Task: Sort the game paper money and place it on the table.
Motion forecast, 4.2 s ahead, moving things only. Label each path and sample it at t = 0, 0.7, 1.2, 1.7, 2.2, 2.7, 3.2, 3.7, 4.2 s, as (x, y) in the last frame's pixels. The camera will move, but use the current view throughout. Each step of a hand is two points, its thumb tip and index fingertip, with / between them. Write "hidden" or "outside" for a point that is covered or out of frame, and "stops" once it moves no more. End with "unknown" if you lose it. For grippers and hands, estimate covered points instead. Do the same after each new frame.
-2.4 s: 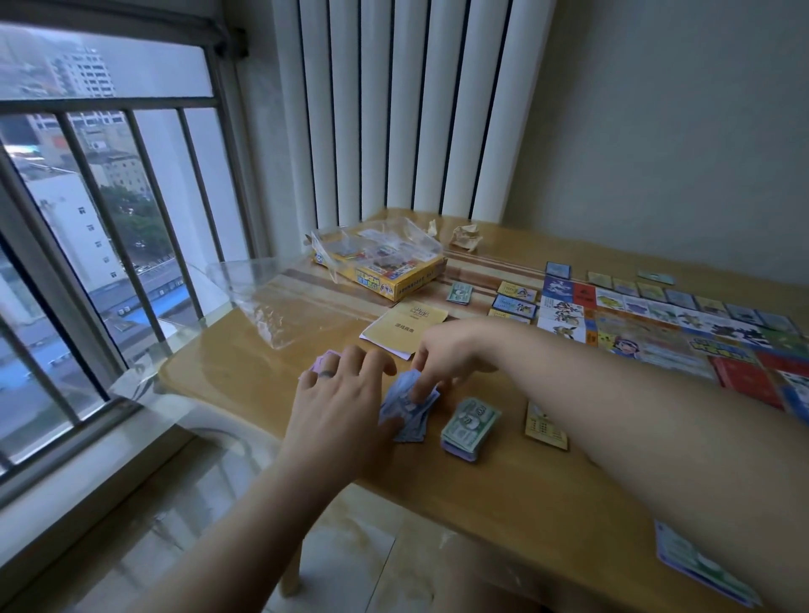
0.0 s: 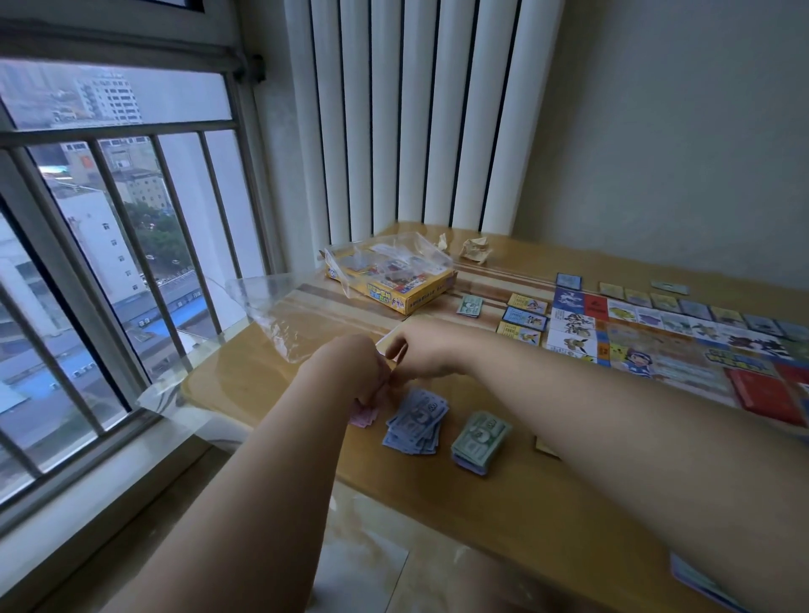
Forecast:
stack of pink play money: (365, 409) (380, 353) (584, 374) (724, 407) (721, 385) (708, 438) (639, 435) (732, 466) outside
left hand: (366, 389)/(362, 388) (398, 372)/(391, 317) (608, 356)/(637, 377) (731, 408)/(766, 419) (726, 401)/(754, 389) (714, 428)/(729, 431) (633, 428)/(662, 422) (738, 461)/(745, 456) outside
right hand: (390, 384)/(388, 378) (376, 358)/(374, 348) (560, 357)/(540, 345) (652, 449)/(633, 314) (687, 429)/(667, 314) (690, 411)/(691, 412) (686, 527)/(671, 510) (741, 427)/(742, 444) outside

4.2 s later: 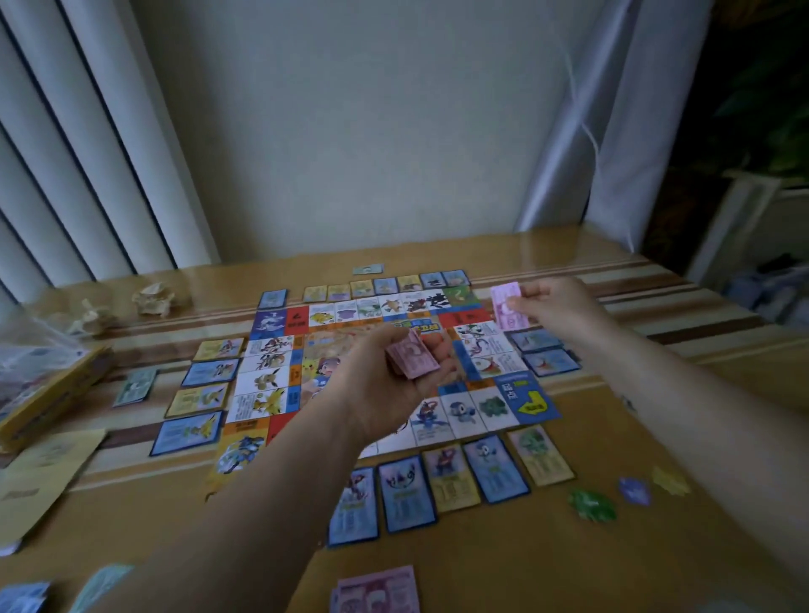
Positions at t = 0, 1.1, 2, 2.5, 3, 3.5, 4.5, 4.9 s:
stack of pink play money: (412, 355) (361, 285) (258, 284) (147, 317) outside outside outside outside
stack of blue play money: (23, 599) (23, 599) (23, 599) (23, 599) (23, 599) (23, 599) outside outside
pink play banknote: hidden hidden hidden (183, 309) (140, 380) (129, 387) (101, 403) (101, 403)
left hand: (414, 331)/(436, 341) (380, 282)/(382, 281) (265, 279)/(279, 276) (182, 307)/(188, 298) outside (16, 473)/(39, 417) outside outside
right hand: (506, 303)/(505, 302) (372, 281)/(385, 284) (362, 248)/(376, 241) (165, 301)/(181, 303) (134, 368)/(137, 358) outside (67, 596)/(15, 594) outside/(61, 602)

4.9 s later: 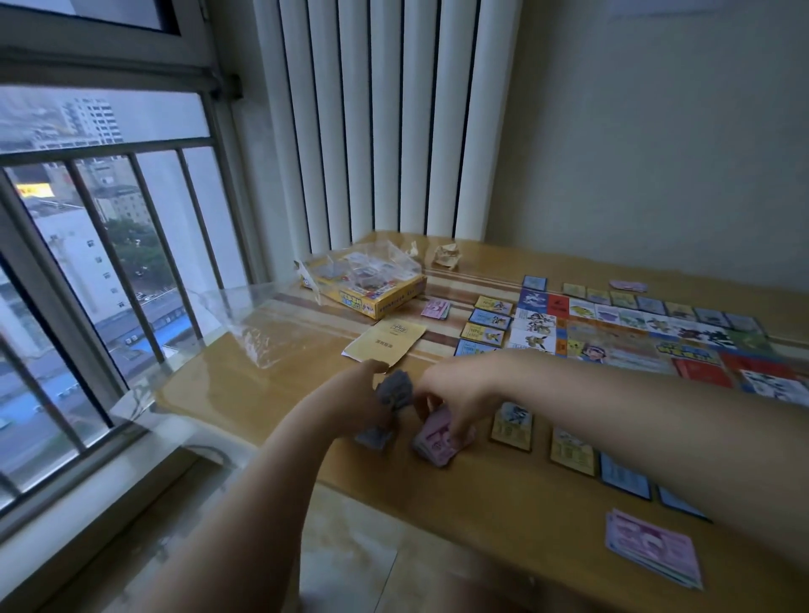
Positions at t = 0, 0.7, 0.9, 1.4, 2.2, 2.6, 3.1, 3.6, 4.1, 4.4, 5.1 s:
stack of pink play money: (436, 436) (435, 443) (434, 442) (436, 446) (456, 451) (457, 453) (458, 453) (458, 456) (366, 405) (333, 389) (326, 381)
stack of blue play money: (386, 407) (347, 372) (355, 376) (353, 374) (360, 371) (358, 369) (362, 369) (363, 370) (277, 352) (281, 352) (428, 384)
left hand: (390, 410)/(387, 358) (365, 358)/(368, 327) (373, 363)/(376, 332) (371, 360)/(376, 328) (378, 356)/(382, 325) (376, 354)/(380, 324) (379, 353)/(385, 323) (380, 352)/(385, 324) (287, 333)/(277, 304) (278, 321)/(273, 310) (433, 356)/(450, 326)
right hand: (446, 440)/(416, 411) (439, 435)/(420, 416) (440, 438)/(421, 416) (440, 434)/(414, 417) (456, 445)/(407, 413) (462, 447)/(414, 418) (456, 448)/(424, 423) (455, 445)/(440, 436) (382, 397)/(351, 380) (344, 371)/(319, 367) (417, 434)/(386, 307)

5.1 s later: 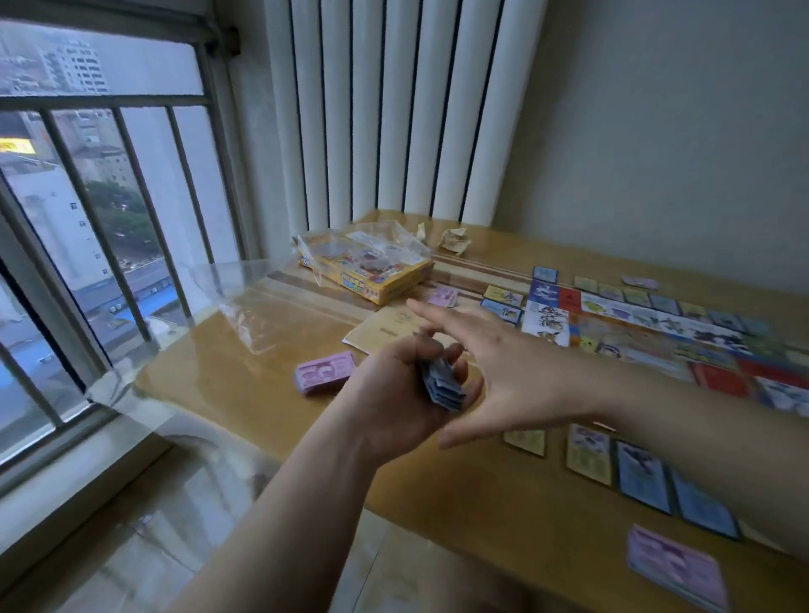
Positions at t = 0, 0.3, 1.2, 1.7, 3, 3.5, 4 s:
stack of blue play money: (441, 382) (568, 392) (618, 473) (588, 451) (782, 362) (721, 330) (588, 268)
blue play banknote: hidden hidden (673, 463) (692, 573) hidden hidden hidden
blue play banknote: hidden hidden hidden hidden hidden (715, 312) (642, 268)
left hand: (452, 354)/(469, 320) (583, 386)/(619, 375) (654, 464)/(654, 460) (611, 449)/(630, 436) outside/(797, 359) (753, 326)/(752, 328) (606, 258)/(613, 260)
right hand: (432, 441)/(401, 296) (549, 428)/(526, 314) (664, 433)/(660, 444) (651, 554)/(645, 522) outside (735, 303)/(743, 316) (668, 262)/(658, 261)

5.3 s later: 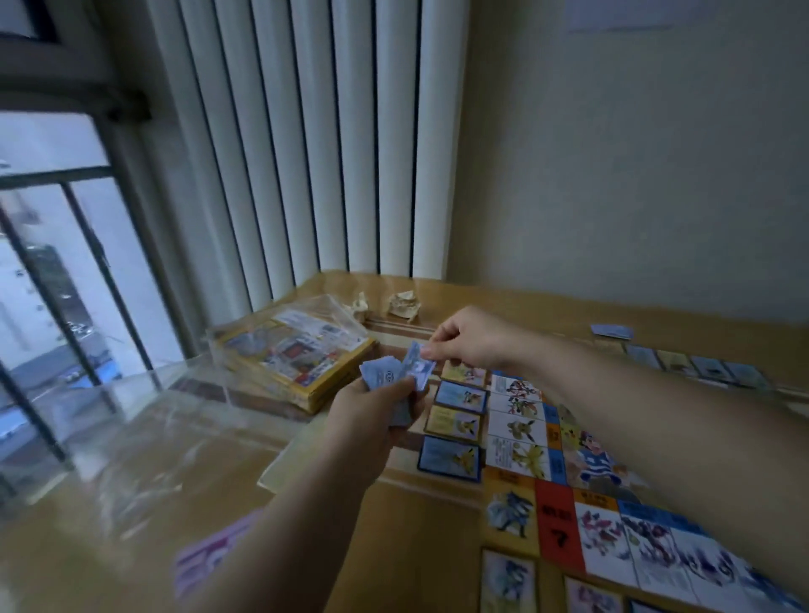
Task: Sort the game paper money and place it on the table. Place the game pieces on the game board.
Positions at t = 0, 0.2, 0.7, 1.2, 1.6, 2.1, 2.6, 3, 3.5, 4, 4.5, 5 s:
stack of blue play money: (387, 386) (304, 393) (254, 414) (202, 550) (228, 560) (235, 548) (226, 542) (229, 555) (233, 573) stops
blue play banknote: (417, 365) (392, 368) (387, 388) stops
left hand: (416, 380)/(417, 377) (335, 379)/(336, 371) (268, 396)/(283, 384) (226, 541)/(216, 512) (237, 557)/(239, 500) (240, 553)/(230, 505) (226, 513)/(227, 460) (286, 487)/(288, 436) (685, 527)/(701, 504) outside outside outside
right hand: (415, 349)/(423, 359) (396, 348)/(400, 356) (343, 350)/(350, 356) (223, 520)/(212, 502) (243, 543)/(237, 529) (237, 551)/(236, 516) (241, 504)/(230, 459) (298, 506)/(283, 486) (699, 547)/(666, 550) outside outside outside

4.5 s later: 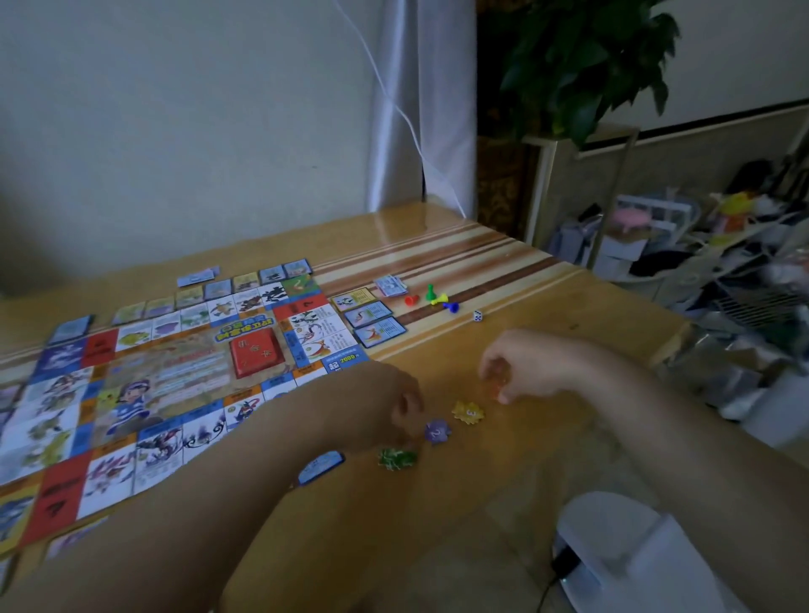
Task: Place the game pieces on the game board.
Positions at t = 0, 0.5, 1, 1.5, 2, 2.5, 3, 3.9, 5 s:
bunch of green plastic tokens: (397, 459) (409, 446) (406, 441) (410, 441) (407, 438) (310, 408) (4, 553) (201, 470) (332, 297)
green plastic token: hidden hidden hidden hidden hidden hidden outside (235, 603) hidden
left hand: (417, 437)/(424, 408) (409, 456)/(400, 426) (407, 459)/(390, 426) (403, 456)/(394, 412) (408, 458)/(398, 420) (337, 427)/(337, 428) (64, 512)/(79, 493) (210, 435)/(256, 425) (337, 301)/(351, 285)
right hand: (495, 397)/(473, 372) (501, 401)/(492, 386) (500, 401)/(488, 383) (477, 378)/(463, 367) (425, 437)/(413, 424) (339, 425)/(334, 416) outside (195, 473)/(206, 442) (414, 272)/(414, 273)

